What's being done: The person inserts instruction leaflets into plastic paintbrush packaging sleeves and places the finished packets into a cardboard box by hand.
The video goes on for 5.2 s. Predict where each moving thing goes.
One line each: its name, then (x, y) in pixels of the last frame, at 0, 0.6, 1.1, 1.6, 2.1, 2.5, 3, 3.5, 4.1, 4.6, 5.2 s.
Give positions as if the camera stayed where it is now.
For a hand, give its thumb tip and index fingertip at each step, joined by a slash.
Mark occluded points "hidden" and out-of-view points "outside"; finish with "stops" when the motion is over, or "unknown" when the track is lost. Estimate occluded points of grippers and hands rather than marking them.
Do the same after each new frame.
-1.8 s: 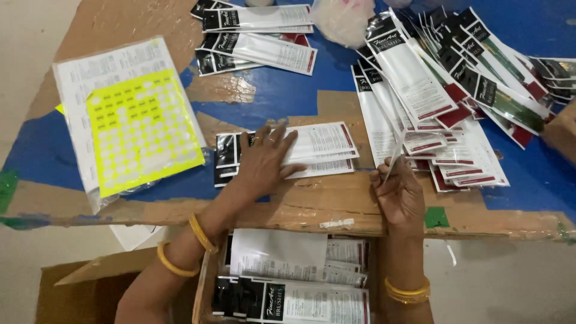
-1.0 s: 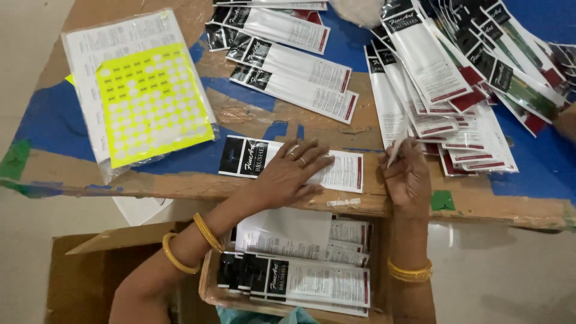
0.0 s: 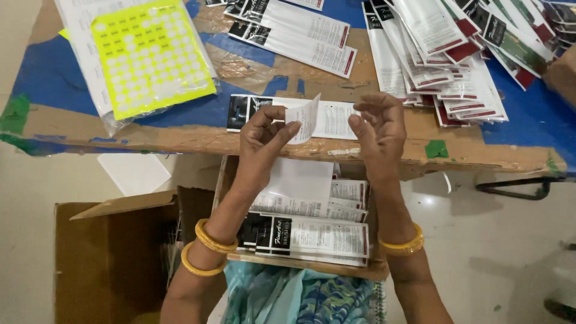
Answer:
small white printed label: (302, 120) (321, 117) (320, 119) (315, 118) (307, 119) (300, 123) (300, 124) (300, 125) (301, 123) stops
left hand: (295, 128)/(289, 120) (294, 122)/(292, 115) (288, 121)/(286, 114) (286, 121)/(283, 111) (282, 126)/(263, 99) (276, 123)/(257, 104) (278, 124)/(257, 107) (276, 124)/(256, 108) (277, 125)/(257, 107) (286, 133)/(285, 115) (269, 129)/(272, 111)
right hand: (352, 118)/(368, 98) (344, 126)/(347, 123) (346, 128)/(353, 121) (339, 129)/(347, 127) (334, 120)/(340, 120) (323, 126)/(327, 125) (323, 126)/(328, 126) (321, 126)/(328, 126) (322, 125)/(328, 124) (291, 137)/(297, 119) (265, 152)/(279, 102)

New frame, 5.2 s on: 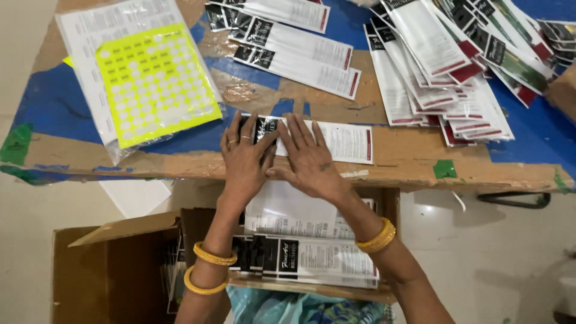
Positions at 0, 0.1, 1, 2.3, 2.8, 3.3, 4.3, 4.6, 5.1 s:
paintbrush packet with black header: (304, 140) (304, 140) (310, 268) (301, 268) stops
paintbrush packet with black header: (297, 70) (297, 70) (297, 70) (297, 70) (297, 70) (297, 70) (297, 70) (293, 80) (318, 148)
small white printed label: (306, 140) (304, 141) (320, 268) (305, 268) stops
small white printed label: (270, 222) (270, 222) (270, 222) (277, 225) (272, 232) (261, 238) (278, 224) (275, 223) (311, 179)
white label backing sheet: (292, 209) (292, 209) (299, 212) (305, 212) (302, 221) (302, 220) (299, 228) stops
left hand: (274, 148)/(278, 131) (272, 150)/(276, 133) (256, 221)/(251, 207) (269, 236)/(268, 227) (269, 247)/(277, 247) (272, 246)/(276, 241) (272, 247)/(278, 234) (266, 242)/(273, 232) (291, 200)/(294, 189)
right hand: (270, 171)/(283, 122) (280, 171)/(294, 123) (311, 288)/(312, 249) (308, 206)/(306, 189) (284, 246)/(279, 232) (279, 242)/(278, 235) (297, 174)/(302, 143) (285, 94)/(298, 65) (351, 155)/(343, 121)

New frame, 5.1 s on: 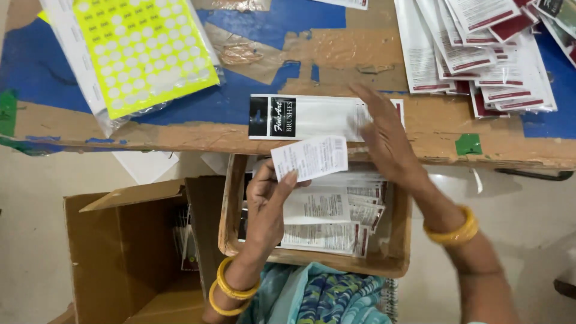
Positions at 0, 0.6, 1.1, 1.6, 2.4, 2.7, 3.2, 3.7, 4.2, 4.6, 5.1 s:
paintbrush packet with black header: (326, 118) (324, 124) (324, 124) (324, 124) (324, 124) (324, 124) (324, 124) (325, 132) (341, 176) (345, 185) (345, 185)
small white printed label: (310, 158) (331, 132) (330, 124) (330, 123) (329, 124) (328, 123) (330, 119) (328, 132) (346, 179) (347, 184) (347, 184)
white label backing sheet: (308, 196) (308, 196) (308, 196) (308, 196) (308, 196) (308, 196) (308, 196) (308, 196) (308, 196) (294, 202) (296, 205)
left hand: (294, 175)/(298, 164) (313, 142)/(284, 107) (309, 124)/(280, 94) (309, 124)/(280, 96) (305, 125)/(276, 97) (306, 124)/(277, 97) (304, 132)/(311, 100) (248, 190)/(247, 175) (311, 241)/(315, 237) (301, 223)/(308, 221) (304, 225)/(313, 224)
right hand: (362, 128)/(357, 88) (366, 133)/(374, 130) (353, 125)/(359, 123) (352, 125)/(359, 123) (349, 127)/(358, 122) (349, 129)/(357, 123) (283, 146)/(307, 87) (326, 172)/(349, 120) (358, 211)/(360, 188) (314, 225)/(313, 214) (315, 221)/(315, 217)

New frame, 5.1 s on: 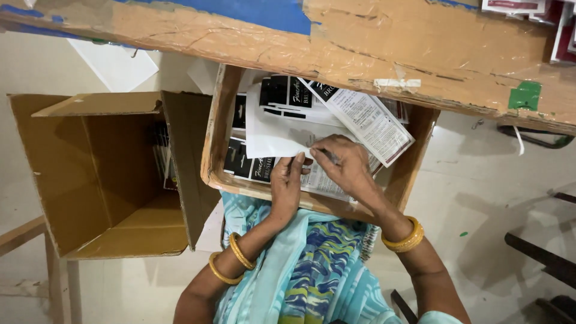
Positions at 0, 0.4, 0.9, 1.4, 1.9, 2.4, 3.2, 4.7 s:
paintbrush packet with black header: hidden hidden hidden outside outside (373, 9) stops
small white printed label: (326, 144) (377, 134) (326, 135) outside outside (358, 15) (366, 15) (360, 17)
left hand: (301, 156)/(310, 156) (288, 169)/(295, 174) (307, 149)/(317, 138) outside outside (343, 16)/outside (351, 8)/outside (345, 4)/outside
right hand: (315, 153)/(314, 148) (403, 135)/(399, 134) (316, 181)/(323, 157) outside (344, 35)/outside (411, 13)/(425, 7) (411, 15)/(411, 15) (401, 19)/(405, 19)

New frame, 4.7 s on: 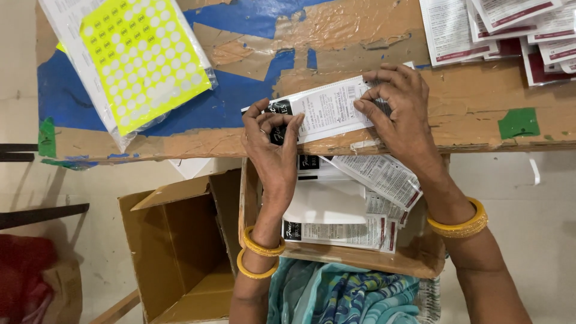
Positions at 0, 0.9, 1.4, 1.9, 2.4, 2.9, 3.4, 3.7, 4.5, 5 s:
paintbrush packet with black header: (328, 108) (328, 108) (331, 105) (343, 185) (354, 159) (354, 160) (352, 166) (348, 154) (338, 177) (347, 184)
small white printed label: (328, 109) (333, 107) (333, 102) (355, 186) (367, 159) (365, 162) (360, 168) (353, 155) (344, 178) (352, 186)
white label backing sheet: (324, 200) (324, 200) (324, 200) (331, 201) (300, 231) (238, 188) (258, 160) (251, 151) hidden hidden
stack of paintbrush packets: (337, 209) (337, 209) (337, 209) (337, 209) (337, 209) (337, 209) (337, 190) (335, 176) (335, 191) (333, 185)
left hand: (299, 116)/(268, 101) (318, 123)/(307, 86) (280, 147)/(284, 126) (356, 224)/(361, 226) (297, 292)/(297, 278) (220, 238)/(220, 234) (240, 144)/(242, 148) (228, 179)/(244, 177) (312, 216)/(313, 205) (325, 225)/(315, 201)
right hand: (356, 106)/(363, 102) (280, 137)/(299, 68) (326, 133)/(356, 100) (386, 203)/(376, 174) (372, 180)/(372, 146) (376, 175)/(375, 148) (361, 170)/(366, 137) (354, 174)/(355, 124) (344, 194)/(342, 165) (362, 171)/(355, 152)

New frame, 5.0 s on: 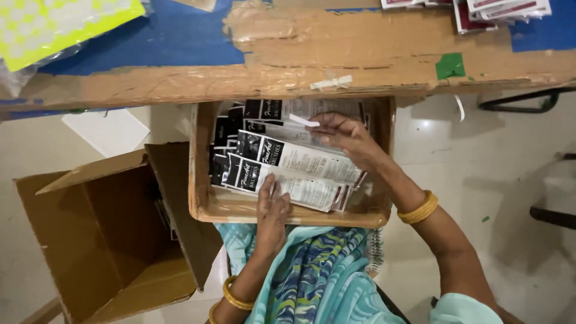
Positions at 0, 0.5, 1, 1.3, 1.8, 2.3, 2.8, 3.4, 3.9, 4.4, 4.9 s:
stack of paintbrush packets: (290, 160) (303, 157) (295, 155) (291, 151) (293, 153) (300, 160) (303, 160) (314, 159) (257, 180) (239, 155) (221, 153)
small white paper strip: (303, 121) (487, 107) (518, 83) (499, 95) (499, 95) (499, 95) (499, 95) (499, 95) hidden hidden hidden
left hand: (285, 198)/(272, 175) (286, 197)/(279, 177) (280, 193)/(277, 175) (269, 192)/(266, 175) (256, 207)/(253, 190) (276, 194)/(270, 182) (311, 180)/(293, 169) (309, 178)/(294, 166) (287, 194)/(278, 179) (285, 196)/(277, 185) (249, 255)/(247, 246)
right hand: (324, 138)/(315, 120) (442, 128)/(453, 126) (504, 83)/(540, 56) (513, 98)/(520, 100) (500, 60)/(551, 35) (326, 125)/(326, 107) (324, 156)/(317, 138) (333, 174)/(330, 161) (305, 211)/(284, 158) (278, 195)/(276, 152) (267, 195)/(256, 149)

